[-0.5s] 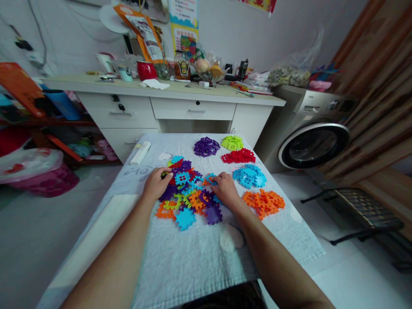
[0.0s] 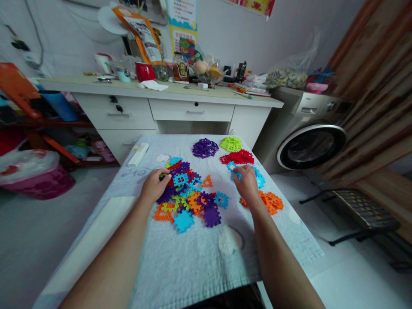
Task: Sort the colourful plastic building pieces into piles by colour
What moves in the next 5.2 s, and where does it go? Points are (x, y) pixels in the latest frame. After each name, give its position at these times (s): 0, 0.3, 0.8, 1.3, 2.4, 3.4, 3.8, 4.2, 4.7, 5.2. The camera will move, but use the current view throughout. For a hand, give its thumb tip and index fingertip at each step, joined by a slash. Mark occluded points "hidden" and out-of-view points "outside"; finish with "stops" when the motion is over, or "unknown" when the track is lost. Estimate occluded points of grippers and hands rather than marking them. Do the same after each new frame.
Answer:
light blue open-centre piece: (234, 169) (245, 166) (242, 169) hidden hidden hidden hidden hidden hidden hidden
orange triangle piece: (207, 182) (207, 182) (207, 182) (207, 182) (214, 177) (276, 196) hidden hidden hidden hidden
light blue perforated square piece: (221, 199) (221, 199) (221, 199) (221, 199) (221, 199) (221, 199) (221, 199) (221, 199) (230, 188) (255, 170)
right hand: (235, 175)/(232, 171) (250, 171)/(246, 167) (246, 166)/(240, 166) (248, 169)/(242, 165) (217, 181)/(213, 180) (272, 195)/(269, 196) (272, 192)/(267, 189) (226, 208)/(221, 198) (237, 189)/(231, 189) (258, 168)/(259, 166)

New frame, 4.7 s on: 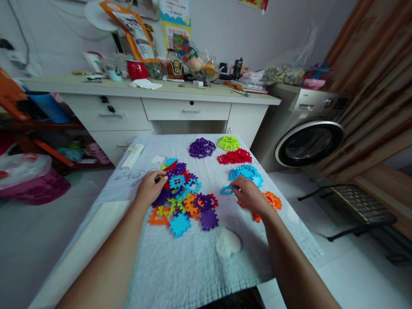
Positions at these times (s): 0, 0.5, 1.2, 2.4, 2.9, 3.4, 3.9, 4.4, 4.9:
light blue perforated square piece: (227, 190) (253, 170) (248, 172) hidden hidden hidden hidden hidden hidden
red building piece: (212, 201) (212, 201) (212, 201) (216, 199) (228, 154) (228, 155) hidden hidden hidden
purple open-centre piece: (203, 203) (203, 203) (203, 203) (203, 203) (203, 203) (203, 203) (203, 203) (204, 201) (200, 183)
right hand: (234, 190)/(228, 189) (256, 168)/(257, 165) (250, 171)/(248, 167) (220, 196)/(213, 192) (230, 157)/(229, 156) (230, 157)/(230, 156) (211, 176)/(210, 174) (208, 199)/(206, 199) (204, 183)/(206, 181)

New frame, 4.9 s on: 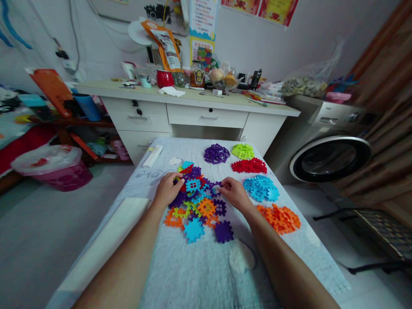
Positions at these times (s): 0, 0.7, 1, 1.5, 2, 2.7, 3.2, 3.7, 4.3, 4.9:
purple open-centre piece: (216, 189) (217, 156) (216, 156) hidden hidden hidden hidden hidden hidden hidden
light blue ring-centre piece: (208, 191) (208, 191) (208, 191) (208, 191) (208, 191) (208, 191) (208, 190) (214, 186) (263, 181) hidden
right hand: (219, 189)/(221, 188) (217, 153)/(224, 151) (218, 156)/(222, 152) (214, 165)/(211, 162) (213, 161)/(209, 159) (209, 167)/(205, 163) (214, 192)/(212, 190) (219, 185)/(217, 182) (270, 178)/(269, 177) (268, 175)/(267, 174)

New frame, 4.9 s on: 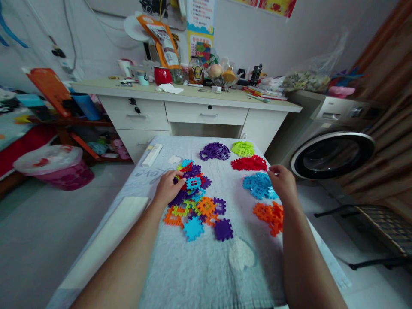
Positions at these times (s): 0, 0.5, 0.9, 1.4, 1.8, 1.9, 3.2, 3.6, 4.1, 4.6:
purple window square piece: (219, 206) (219, 206) (219, 202) (221, 171) (220, 151) hidden hidden hidden hidden hidden
purple solid square piece: (223, 229) (223, 229) (223, 229) (223, 229) (223, 229) (223, 229) (217, 225) (207, 205) (206, 202) hidden
light blue solid square piece: (193, 228) (193, 228) (193, 228) (193, 228) (193, 228) (193, 228) (193, 228) (193, 228) (193, 228) (185, 229)
right hand: (268, 173)/(267, 171) (220, 202)/(215, 195) (220, 202)/(220, 198) (223, 169)/(226, 169) (223, 151)/(224, 148) unknown

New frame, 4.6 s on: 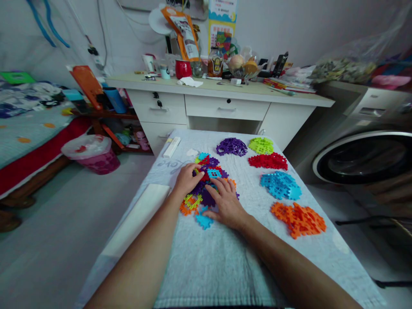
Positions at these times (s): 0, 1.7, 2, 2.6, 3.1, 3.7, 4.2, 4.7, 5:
light blue solid square piece: (204, 219) (212, 214) stops
light blue solid square piece: (203, 156) (203, 156) (203, 156) (203, 156) (203, 156) (201, 163) (202, 163) (210, 154) (231, 160)
lime green building piece: hidden hidden hidden (197, 160) (197, 160) (197, 169) (196, 168) (199, 166) (199, 164)
left hand: (202, 172)/(202, 169) (202, 172)/(201, 170) (201, 172)/(201, 170) (201, 171)/(200, 167) (203, 172)/(202, 169) (200, 170)/(199, 165) (199, 170)/(197, 158) (201, 171)/(201, 164) (202, 171)/(204, 171)

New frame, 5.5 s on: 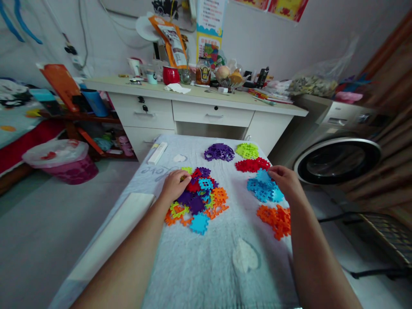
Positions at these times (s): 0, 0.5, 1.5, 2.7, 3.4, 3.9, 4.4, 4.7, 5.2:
light blue window square piece: (205, 184) (205, 184) (206, 186) (249, 183) (250, 183) hidden hidden hidden hidden
right hand: (268, 172)/(267, 172) (278, 178)/(275, 178) (213, 193)/(207, 189) (253, 180)/(250, 179) (254, 182)/(249, 177) (216, 196)/(212, 188) (222, 200)/(215, 190) (223, 202)/(218, 189) (223, 195)/(220, 188)

